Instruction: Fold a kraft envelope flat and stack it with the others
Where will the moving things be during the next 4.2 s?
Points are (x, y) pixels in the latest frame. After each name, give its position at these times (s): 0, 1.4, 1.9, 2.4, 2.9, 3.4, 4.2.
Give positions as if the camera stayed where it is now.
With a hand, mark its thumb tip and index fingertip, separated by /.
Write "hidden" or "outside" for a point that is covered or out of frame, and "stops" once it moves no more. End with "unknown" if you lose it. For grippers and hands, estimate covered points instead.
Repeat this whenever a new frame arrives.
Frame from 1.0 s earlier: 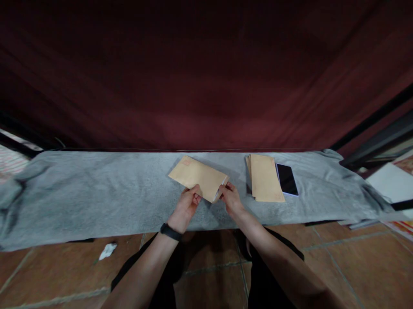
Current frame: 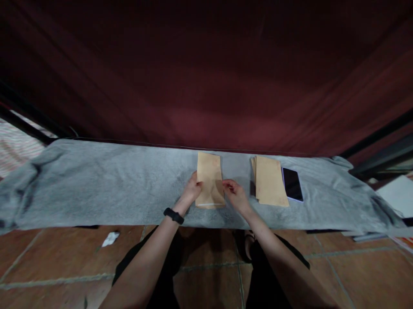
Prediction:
right hand: (224, 186)/(220, 183) (221, 197)/(215, 199) (224, 192)/(219, 194) (213, 189)/(212, 178) (214, 182)/(214, 171) (212, 198)/(210, 186) (209, 176)/(212, 167)

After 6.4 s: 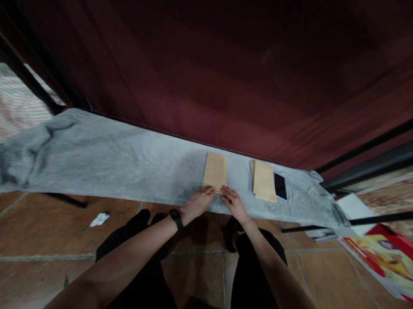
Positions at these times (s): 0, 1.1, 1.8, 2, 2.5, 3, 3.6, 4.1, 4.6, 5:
kraft paper envelope: (215, 173) (215, 172) (215, 173) (215, 173) (215, 173) (215, 173) (215, 173) (215, 168) (220, 162) (215, 174)
left hand: (210, 198)/(216, 194) (209, 190)/(213, 190) (211, 200)/(216, 192) (215, 202)/(215, 191) (215, 204)/(212, 190) (214, 204)/(213, 191) (214, 204)/(211, 190) (216, 199)/(214, 190) (215, 185)/(216, 187) (214, 188)/(218, 202)
right hand: (222, 198)/(220, 189) (222, 194)/(220, 189) (216, 204)/(214, 192) (219, 203)/(217, 191) (225, 203)/(225, 192) (217, 201)/(216, 191) (225, 195)/(226, 189) (224, 185)/(225, 186) (213, 182)/(209, 178) (214, 197)/(211, 187)

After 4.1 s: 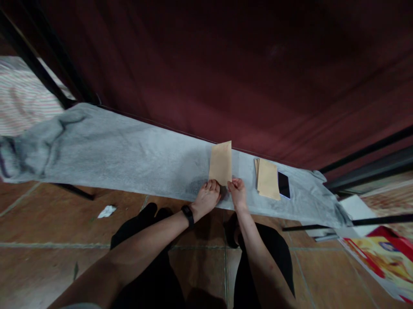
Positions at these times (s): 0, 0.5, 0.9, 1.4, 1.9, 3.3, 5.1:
kraft paper envelope: (221, 164) (226, 158) (221, 171) (222, 172) (222, 172) (221, 172) (271, 179)
smartphone in purple case: (284, 185) (284, 185) (284, 185) (284, 185) (284, 185) (284, 185) (298, 182)
left hand: (221, 194)/(219, 186) (221, 180)/(222, 183) (220, 183)/(223, 197) (222, 202)/(218, 185) (219, 202)/(218, 187) (217, 182)/(215, 172) (267, 188)/(262, 176)
right hand: (230, 181)/(231, 182) (220, 177)/(216, 174) (220, 192)/(217, 183) (222, 201)/(222, 188) (229, 192)/(228, 182) (230, 190)/(232, 187) (306, 182)/(302, 183)

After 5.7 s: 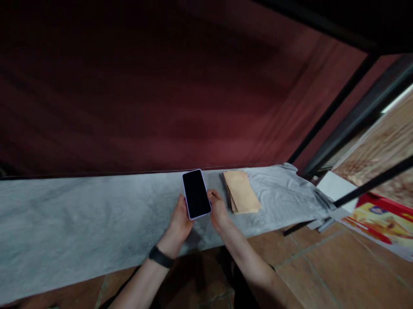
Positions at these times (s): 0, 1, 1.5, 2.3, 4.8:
smartphone in purple case: (196, 194) (193, 194) (187, 192) (179, 190) (177, 191)
left hand: (187, 193)/(195, 193) (185, 191)/(191, 192) (177, 190)/(184, 191) (169, 190)/(178, 189) (168, 191)/(176, 187)
right hand: (207, 195)/(207, 197) (200, 185)/(197, 189) unknown

